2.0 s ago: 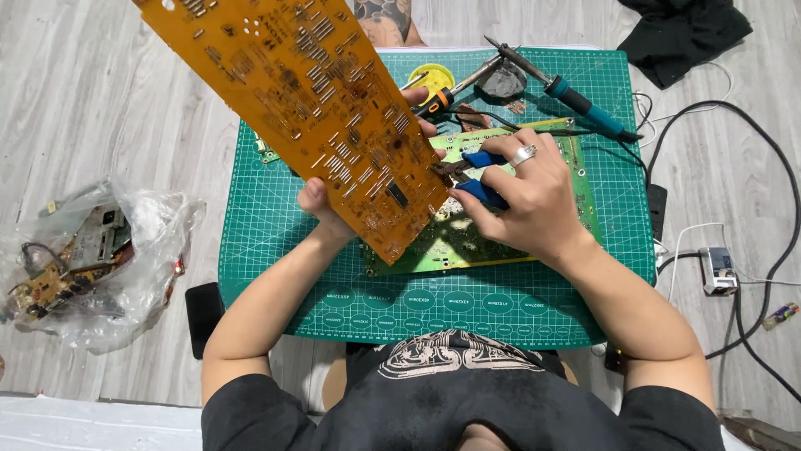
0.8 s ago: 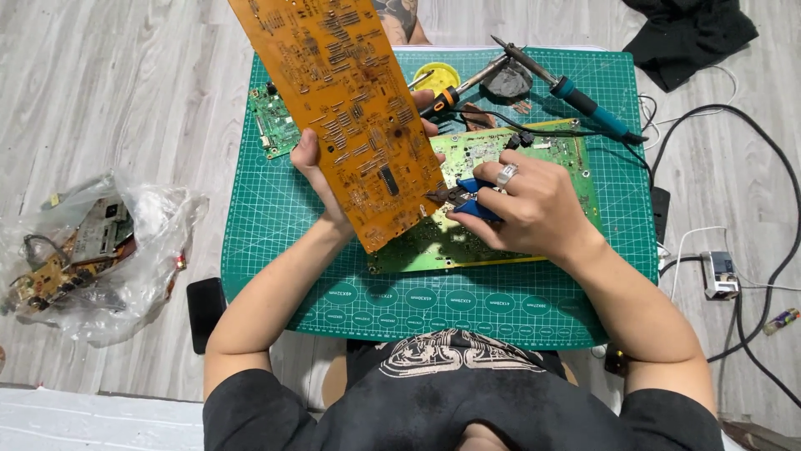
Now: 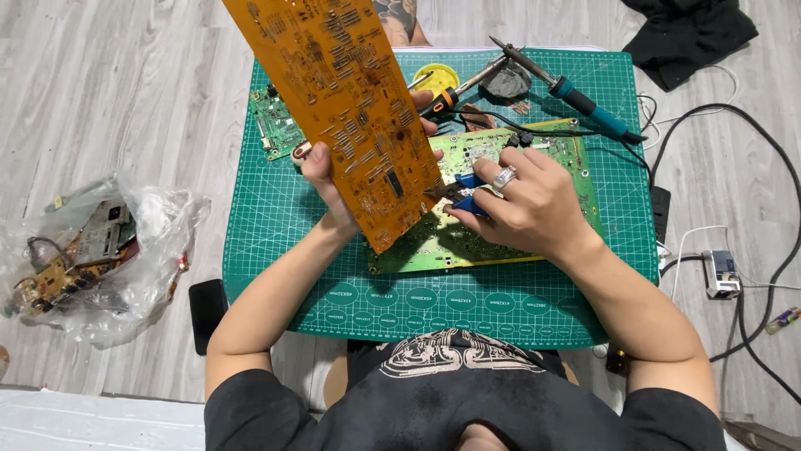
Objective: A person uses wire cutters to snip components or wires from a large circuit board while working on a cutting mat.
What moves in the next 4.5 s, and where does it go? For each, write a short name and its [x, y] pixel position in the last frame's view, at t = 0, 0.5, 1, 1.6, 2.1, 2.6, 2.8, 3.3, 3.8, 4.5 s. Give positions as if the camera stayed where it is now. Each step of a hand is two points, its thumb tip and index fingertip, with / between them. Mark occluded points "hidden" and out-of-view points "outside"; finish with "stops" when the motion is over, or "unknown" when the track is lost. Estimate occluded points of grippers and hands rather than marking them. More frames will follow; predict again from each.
long orange and green circuit board: [350, 91] [348, 97] [356, 96] [365, 96] [378, 99] [369, 101] [359, 101] [355, 105] [356, 114] [337, 110]
blue-handled wire cutters: [462, 193] [465, 188] [460, 193] [461, 195] [469, 178] [471, 179] [469, 181] [474, 181] [474, 185] [467, 206]
left hand: [327, 147]/[385, 80] [337, 171]/[392, 84] [326, 160]/[406, 92] [332, 139]/[413, 90] [341, 143]/[424, 96] [372, 197]/[424, 97] [380, 193]/[413, 95] [385, 201]/[410, 94] [402, 214]/[411, 102] [372, 218]/[410, 107]
right hand: [454, 200]/[496, 202] [448, 201]/[489, 198] [445, 202]/[485, 197] [446, 208]/[483, 210] [446, 184]/[482, 190] [447, 183]/[476, 191] [452, 186]/[483, 200] [451, 185]/[484, 201] [455, 188]/[488, 206] [468, 182]/[488, 233]

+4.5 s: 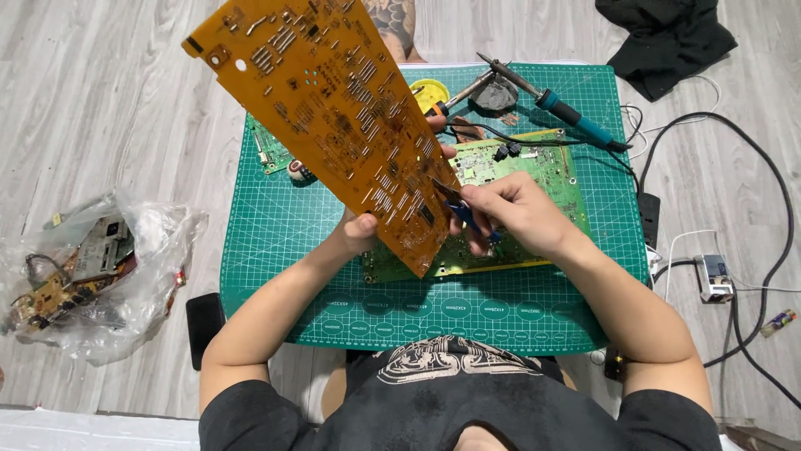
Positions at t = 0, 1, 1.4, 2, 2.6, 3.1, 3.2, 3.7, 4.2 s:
long orange and green circuit board: [335, 119] [358, 114] [362, 113] [367, 116] [388, 113] [374, 110] [372, 111] [368, 110] [353, 110]
blue-handled wire cutters: [464, 212] [472, 178] [471, 179] [470, 185] [469, 204] [471, 180] stops
left hand: [371, 225]/[407, 115] [358, 195]/[421, 116] [354, 197]/[428, 117] [360, 204]/[433, 121] [361, 210]/[425, 119] [356, 193]/[432, 113] [358, 199]/[432, 111] [379, 204]/[423, 108] [377, 204]/[412, 101]
right hand: [465, 188]/[486, 238] [454, 189]/[486, 190] [452, 192]/[484, 191] [453, 193]/[487, 198] [466, 193]/[490, 239] [449, 190]/[487, 195] [447, 191]/[483, 195] [448, 187]/[483, 191] [453, 189]/[480, 206]

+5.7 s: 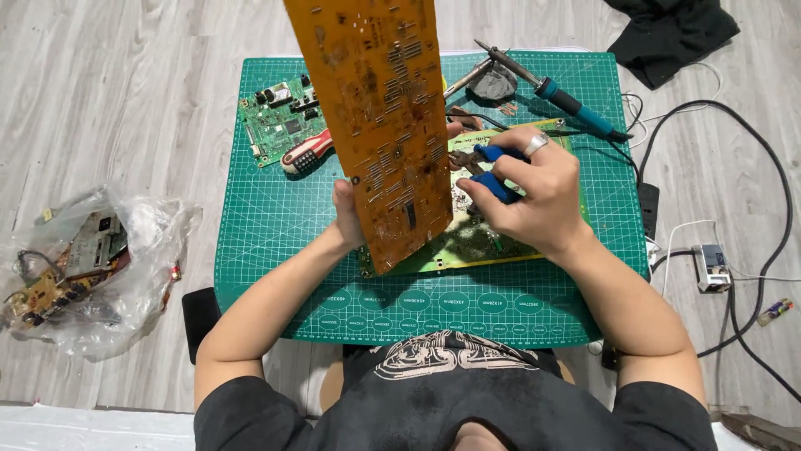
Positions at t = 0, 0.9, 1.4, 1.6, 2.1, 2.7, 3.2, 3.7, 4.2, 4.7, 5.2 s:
long orange and green circuit board: [383, 106] [400, 107] [391, 105] [383, 108] [380, 108] [387, 107] [387, 107] [387, 108] [391, 107] stops
blue-handled wire cutters: [486, 169] [473, 177] [470, 174] [473, 177] [478, 173] [474, 173] [474, 182] [478, 179] [476, 178] [483, 179] [483, 180]
left hand: [342, 179]/[423, 113] [355, 165]/[450, 120] [359, 181]/[439, 116] [391, 208]/[435, 112] [373, 188]/[436, 112] [376, 195]/[436, 113] [362, 173]/[446, 112] [337, 136]/[436, 110] [346, 140]/[435, 111] [352, 117]/[443, 110] [346, 120]/[438, 111]
right hand: [460, 176]/[500, 190] [452, 182]/[490, 193] [446, 179]/[484, 192] [453, 181]/[488, 193] [451, 180]/[492, 195] [450, 180]/[490, 188] [453, 188]/[486, 214] [454, 183]/[492, 193] [453, 186]/[489, 188] [459, 184]/[495, 185] [459, 186]/[496, 187]

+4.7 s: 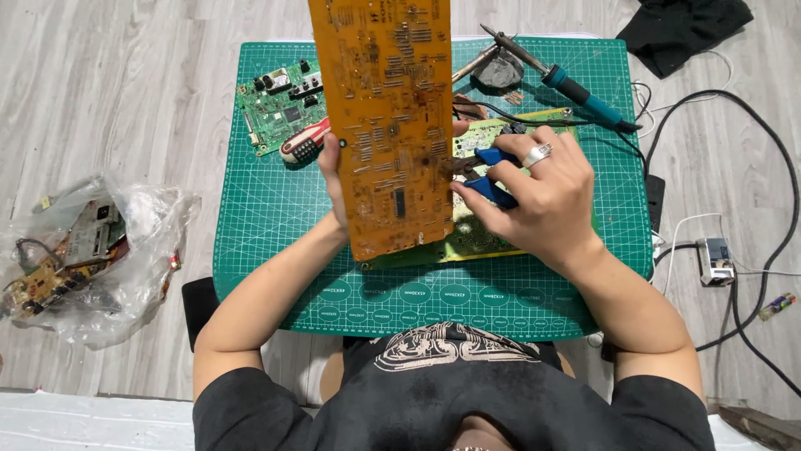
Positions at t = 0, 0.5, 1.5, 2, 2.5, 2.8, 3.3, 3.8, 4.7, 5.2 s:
long orange and green circuit board: [389, 98] [392, 99] [396, 98] [405, 98] [394, 98] [400, 99] [406, 101] [509, 144] [463, 151] [447, 145]
blue-handled wire cutters: [483, 172] [483, 173] [481, 172] [479, 169] [473, 180] [475, 175] [474, 175] [525, 140] [620, 76] [519, 118]
left hand: [349, 108]/[443, 100] [343, 110]/[437, 101] [339, 119]/[434, 101] [363, 134]/[448, 105] [343, 131]/[433, 104] [356, 134]/[437, 111] [353, 189]/[452, 119] [455, 241]/[421, 88] [427, 202]/[426, 93] [426, 194]/[419, 80]
right hand: [458, 177]/[495, 179] [459, 179]/[496, 181] [459, 179]/[493, 179] [455, 173]/[496, 181] [450, 187]/[488, 190] [451, 180]/[488, 184] [454, 176]/[489, 185] [460, 176]/[487, 189] [614, 49]/[592, 63] [502, 132]/[522, 127]

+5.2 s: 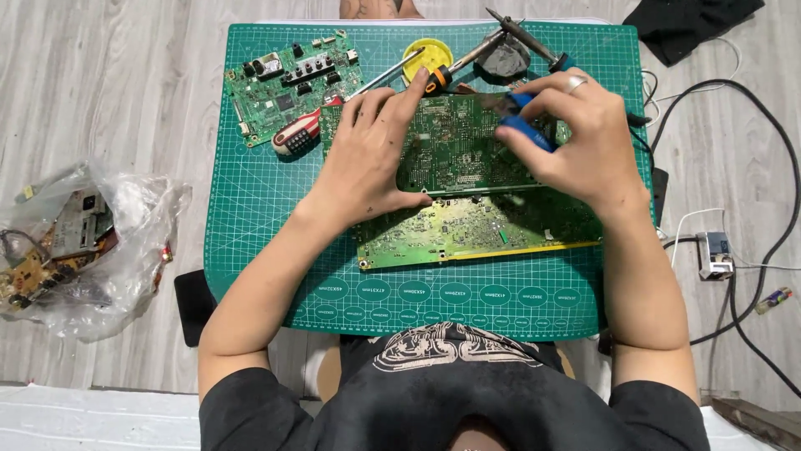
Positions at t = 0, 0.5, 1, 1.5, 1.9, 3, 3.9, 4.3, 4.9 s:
long orange and green circuit board: [448, 143] [449, 142] [454, 139] [479, 128] [482, 131] [476, 78] [481, 74] [483, 88] [470, 122]
blue-handled wire cutters: [522, 115] [524, 119] [528, 113] [640, 50] [640, 57] [672, 45] [680, 47] [667, 54] [629, 67]
left hand: [427, 191]/[420, 76] [436, 195]/[421, 81] [448, 186]/[417, 86] [459, 172]/[402, 98] [467, 179]/[401, 101] [435, 138]/[340, 128] [430, 117]/[346, 70] [429, 126]/[397, 70] [412, 175]/[429, 85]
right hand: [505, 129]/[525, 125] [516, 133]/[535, 123] [511, 122]/[534, 119] [614, 62]/[636, 58] [616, 82]/[626, 63] [651, 53]/[667, 38] [652, 56]/[671, 39] [642, 62]/[663, 55] [603, 83]/[622, 74]

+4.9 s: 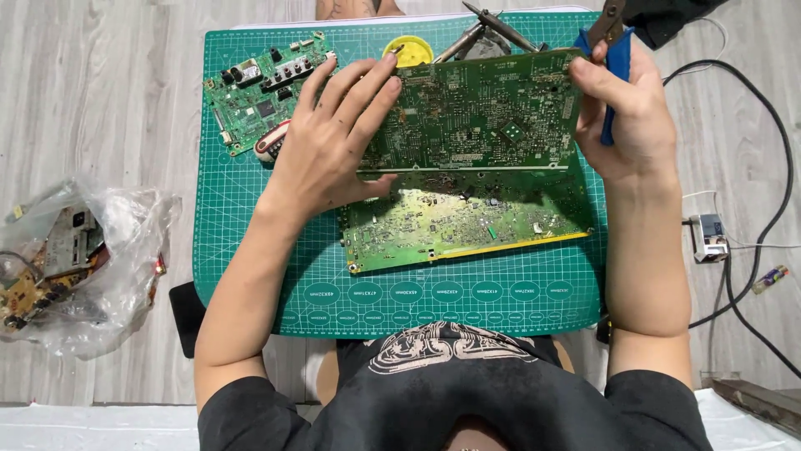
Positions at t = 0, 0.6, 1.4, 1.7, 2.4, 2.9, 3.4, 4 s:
long orange and green circuit board: [448, 115] [475, 126] [444, 109] [431, 108] [424, 112] [436, 118] [429, 111] [438, 118]
blue-handled wire cutters: [606, 50] [617, 44] [624, 55] [615, 59] [573, 62] [566, 68] [568, 62] [565, 68]
left hand: [394, 172]/[403, 79] [398, 209]/[394, 76] [353, 181]/[407, 72] [324, 151]/[413, 118] [336, 155]/[417, 119] [369, 186]/[427, 87] [343, 160]/[418, 119] [364, 179]/[423, 96]
right hand: [580, 68]/[599, 58] [622, 44]/[599, 30] [648, 52]/[605, 34] [650, 56]/[629, 52] [538, 69]/[568, 61] [541, 68]/[576, 89] stops

